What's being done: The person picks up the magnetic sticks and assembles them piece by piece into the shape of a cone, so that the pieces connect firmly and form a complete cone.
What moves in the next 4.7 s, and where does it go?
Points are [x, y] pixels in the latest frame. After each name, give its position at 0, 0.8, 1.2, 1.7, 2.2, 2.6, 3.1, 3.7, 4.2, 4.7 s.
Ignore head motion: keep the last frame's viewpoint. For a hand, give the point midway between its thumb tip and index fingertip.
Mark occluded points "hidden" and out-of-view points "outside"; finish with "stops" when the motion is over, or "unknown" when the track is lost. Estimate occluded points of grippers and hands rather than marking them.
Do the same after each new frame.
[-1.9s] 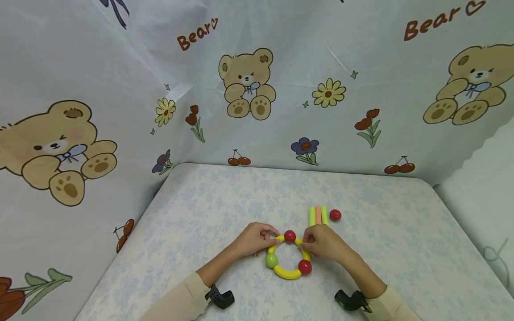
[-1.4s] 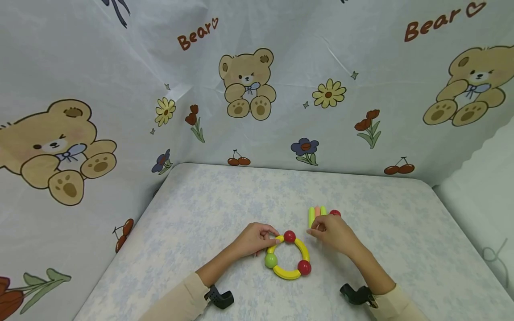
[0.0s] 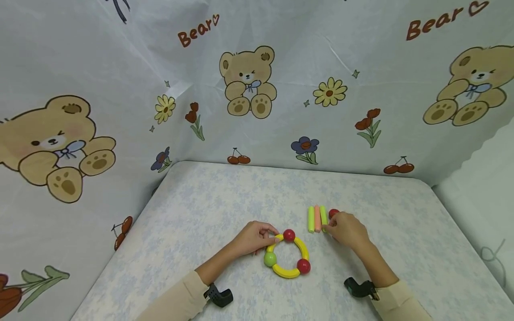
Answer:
light green magnetic stick: [324, 218] [326, 227] [328, 230] [324, 226] [311, 220] [306, 218] [300, 217] [294, 221] stops
right hand: [332, 234] [335, 239] [336, 239] [329, 234] [317, 227] [309, 224] [303, 225] [297, 230] [296, 233] [298, 236]

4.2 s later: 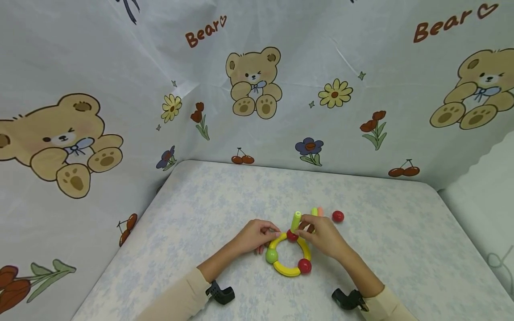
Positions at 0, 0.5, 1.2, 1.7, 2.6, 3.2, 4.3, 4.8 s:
yellow magnetic ring with red and green balls: [289, 254] [290, 254] [288, 253] [283, 246] [280, 243] [281, 245] stops
light green magnetic stick: [296, 222] [296, 223] [298, 223] [302, 225] [303, 233] [304, 238] [302, 245] [304, 248]
left hand: [284, 236] [282, 247] [279, 246] [273, 234] [275, 227] [274, 233] stops
right hand: [299, 234] [301, 237] [303, 238] [306, 239] [305, 245] [306, 251] [305, 248] [312, 231]

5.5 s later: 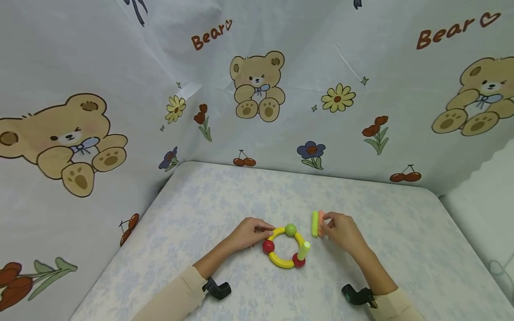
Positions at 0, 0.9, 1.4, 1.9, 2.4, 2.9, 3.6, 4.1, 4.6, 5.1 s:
light green magnetic stick: [304, 251] [304, 251] [304, 251] [304, 251] [304, 251] [304, 251] [304, 251] [305, 251] [296, 253] [280, 248]
pink magnetic stick: [321, 223] [319, 221] [319, 216] [313, 213] [302, 216] [297, 218] [294, 217] [294, 217] [298, 220] [302, 222]
right hand: [325, 224] [325, 231] [324, 225] [315, 218] [305, 221] [299, 224] [297, 224] [299, 228] [303, 231] [306, 235]

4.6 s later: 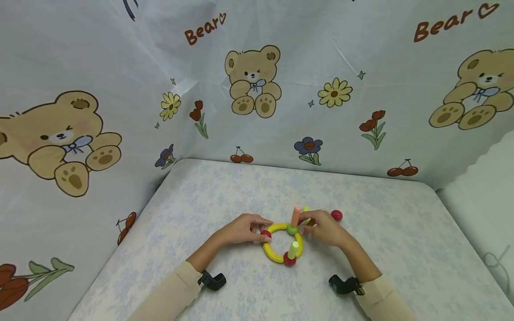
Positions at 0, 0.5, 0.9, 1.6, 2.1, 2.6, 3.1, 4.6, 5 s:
light green magnetic stick: [293, 250] [277, 245] [267, 242] [261, 243] [261, 238] [262, 238] stops
pink magnetic stick: [296, 217] [299, 219] [298, 226] [297, 236] [298, 238] [300, 240] [300, 244] stops
left hand: [275, 233] [272, 225] [271, 223] [268, 228] stops
right hand: [301, 228] [303, 231] [303, 236] [295, 236] [296, 236] [299, 238] [302, 241] [310, 221] [307, 219]

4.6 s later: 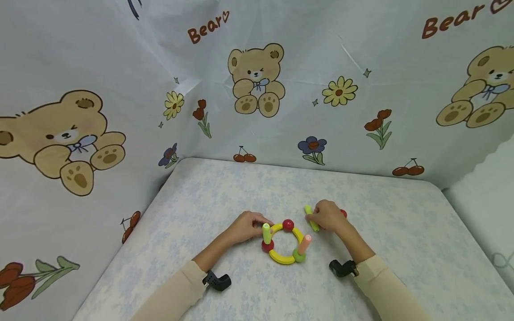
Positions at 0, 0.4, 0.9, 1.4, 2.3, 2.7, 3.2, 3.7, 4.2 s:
light green magnetic stick: [312, 218] [308, 218] [304, 213] [298, 213] [291, 213] stops
right hand: [314, 221] [311, 219] [306, 215] [301, 216] [293, 218] [298, 216] [320, 206] [344, 204] [343, 216]

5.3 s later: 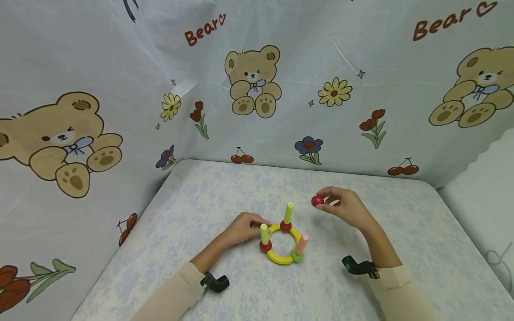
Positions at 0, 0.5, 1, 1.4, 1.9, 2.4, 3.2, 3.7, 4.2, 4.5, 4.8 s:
light green magnetic stick: [288, 213] [288, 213] [288, 213] [288, 213] [288, 214] [287, 216] [286, 222] stops
red magnetic ball: [317, 202] [304, 199] [294, 198] [293, 199] [292, 199] [290, 202] [282, 214] stops
left hand: [273, 230] [273, 230] [273, 230] [272, 228] [265, 235] [272, 236] [277, 234] [278, 231] [277, 215] [281, 215] [283, 217]
right hand: [321, 202] [309, 200] [298, 199] [296, 200] [296, 201] [293, 204] [287, 215] [288, 213] [310, 220] [309, 237] [305, 240]

